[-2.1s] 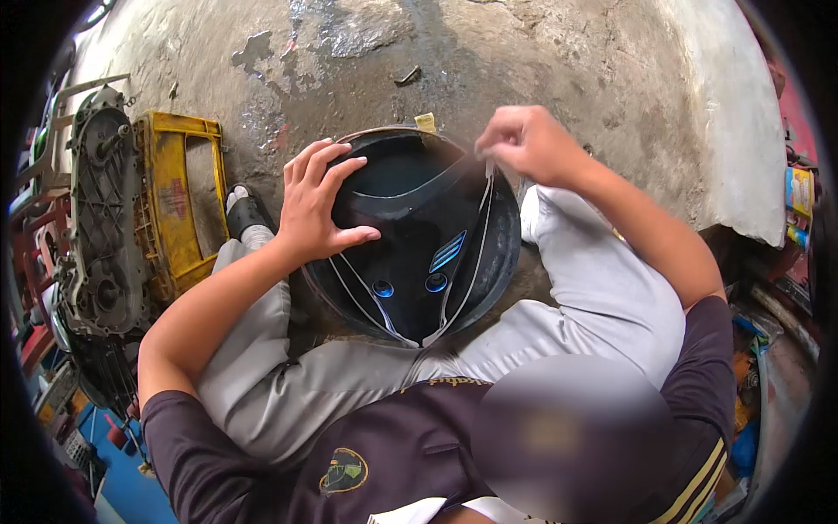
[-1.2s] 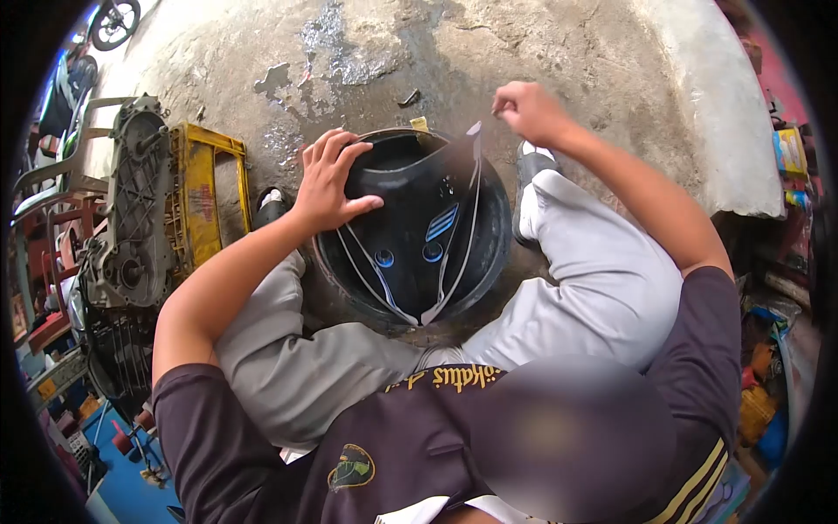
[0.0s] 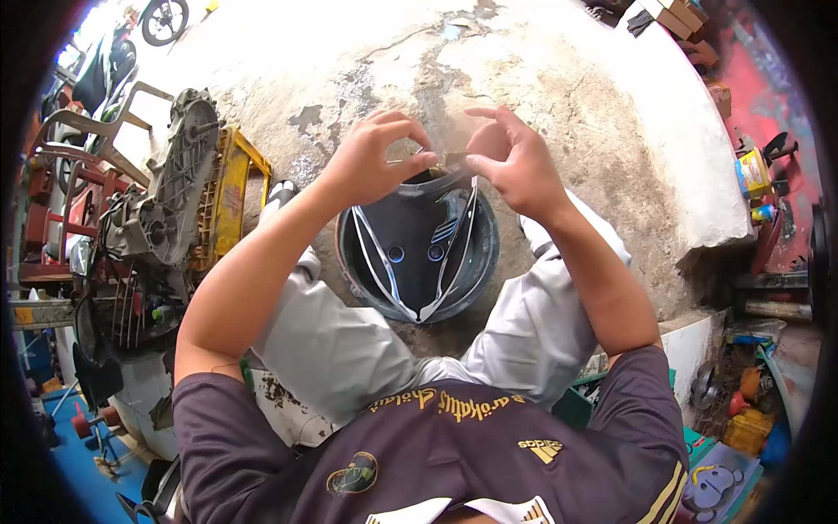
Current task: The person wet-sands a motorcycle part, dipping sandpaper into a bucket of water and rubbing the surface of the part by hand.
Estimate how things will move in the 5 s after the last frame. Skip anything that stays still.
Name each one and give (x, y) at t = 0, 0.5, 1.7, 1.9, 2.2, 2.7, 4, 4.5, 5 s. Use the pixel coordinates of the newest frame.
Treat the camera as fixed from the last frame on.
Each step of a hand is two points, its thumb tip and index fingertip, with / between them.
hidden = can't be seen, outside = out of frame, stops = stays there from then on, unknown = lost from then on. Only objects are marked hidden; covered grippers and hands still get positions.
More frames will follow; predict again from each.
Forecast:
small dark piece of sandpaper: (453, 161) (432, 117) (433, 84) (424, 93) (424, 104) (434, 112) (436, 127) (460, 105) (468, 146)
left hand: (430, 163)/(427, 141) (419, 131)/(413, 121) (423, 89)/(419, 89) (414, 104)/(408, 106) (407, 112)/(404, 107) (411, 119)/(408, 108) (432, 146)/(422, 138) (434, 134)/(432, 121) (389, 164)/(388, 153)
right hand: (470, 158)/(467, 120) (449, 111)/(434, 75) (462, 114)/(443, 89) (457, 121)/(435, 94) (445, 120)/(441, 103) (447, 119)/(444, 114) (444, 131)/(435, 123) (457, 111)/(449, 103) (472, 142)/(470, 140)

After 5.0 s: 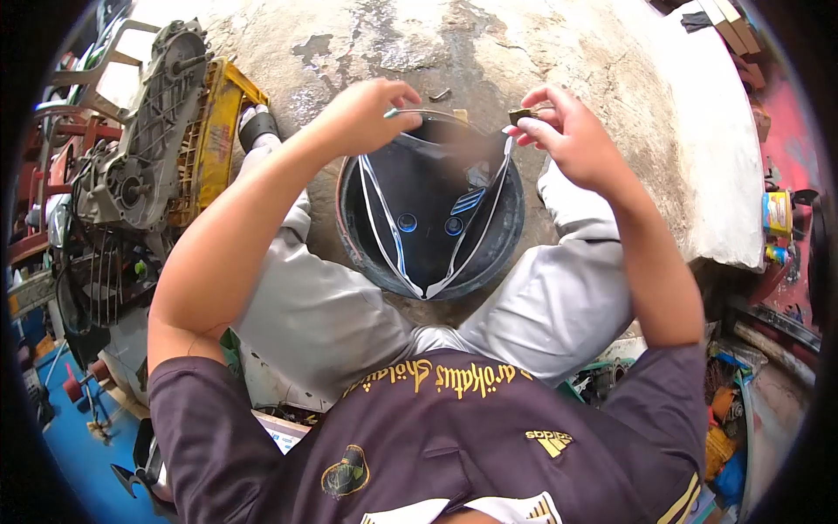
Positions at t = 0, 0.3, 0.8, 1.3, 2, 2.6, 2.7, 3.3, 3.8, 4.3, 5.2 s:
small dark piece of sandpaper: (521, 117) hidden hidden hidden hidden (501, 131) (512, 127) (511, 130) hidden hidden hidden
left hand: (414, 118)/(413, 102) (430, 191)/(446, 136) (425, 197)/(440, 140) (414, 183)/(398, 115) (417, 186)/(405, 116) (415, 189)/(409, 117) stops
right hand: (528, 113)/(524, 110) (509, 135)/(512, 128) (494, 131)/(493, 128) (508, 130)/(511, 125) (511, 135)/(512, 129) (509, 135)/(506, 128) (514, 133)/(512, 127) (517, 137)/(518, 130) (515, 134)/(519, 129) (519, 130)/(519, 124) (522, 131)/(520, 130)

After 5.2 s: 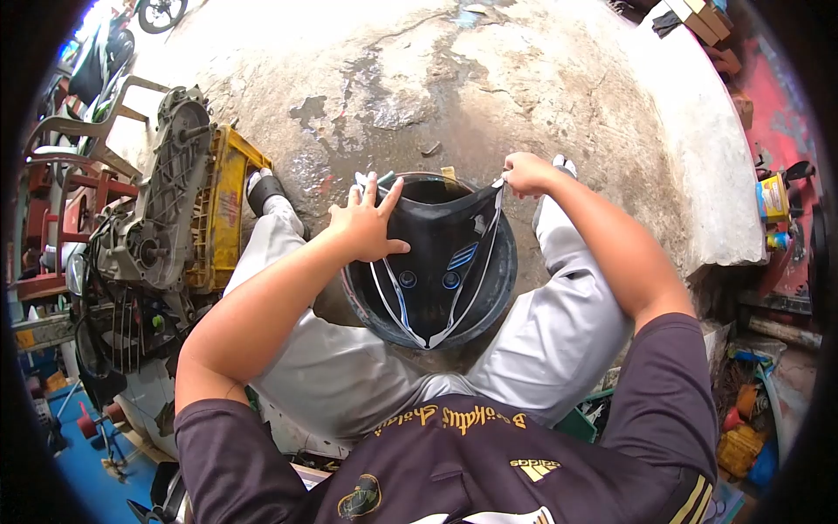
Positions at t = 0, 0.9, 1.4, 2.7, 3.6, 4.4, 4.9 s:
right hand: (507, 179)/(506, 177) (495, 179)/(498, 173) (498, 180)/(498, 174) (490, 186)/(490, 178) (502, 178)/(499, 172) (488, 187)/(484, 179) (494, 180)/(492, 173)

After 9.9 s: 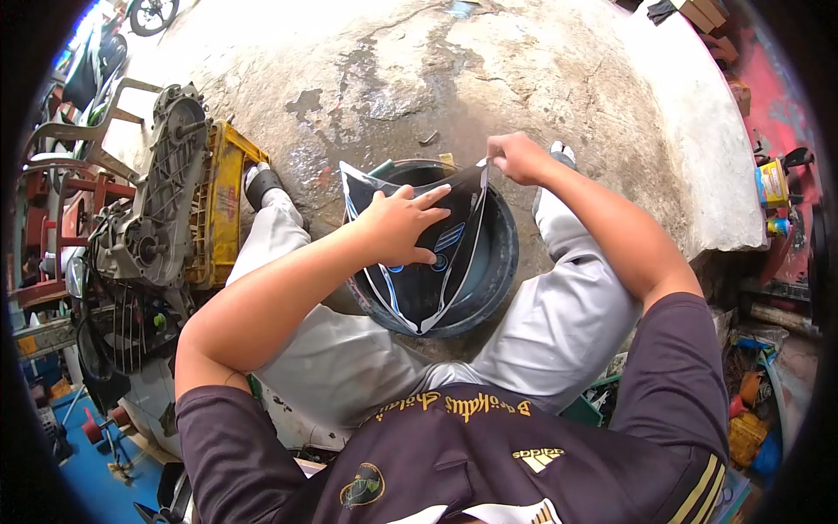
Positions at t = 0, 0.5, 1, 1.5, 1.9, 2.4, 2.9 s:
small dark piece of sandpaper: hidden hidden hidden hidden (525, 81) (510, 127) (496, 144)
left hand: (427, 261)/(443, 214) (425, 261)/(442, 214) (420, 265)/(441, 218) (424, 262)/(452, 210) (435, 264)/(468, 202) (451, 219)/(444, 173) (437, 190)/(442, 172)
right hand: (497, 161)/(493, 157) (500, 159)/(499, 154) (490, 160)/(491, 154) (493, 142)/(490, 137) (520, 95)/(520, 86) (507, 141)/(506, 128) (500, 156)/(495, 138)

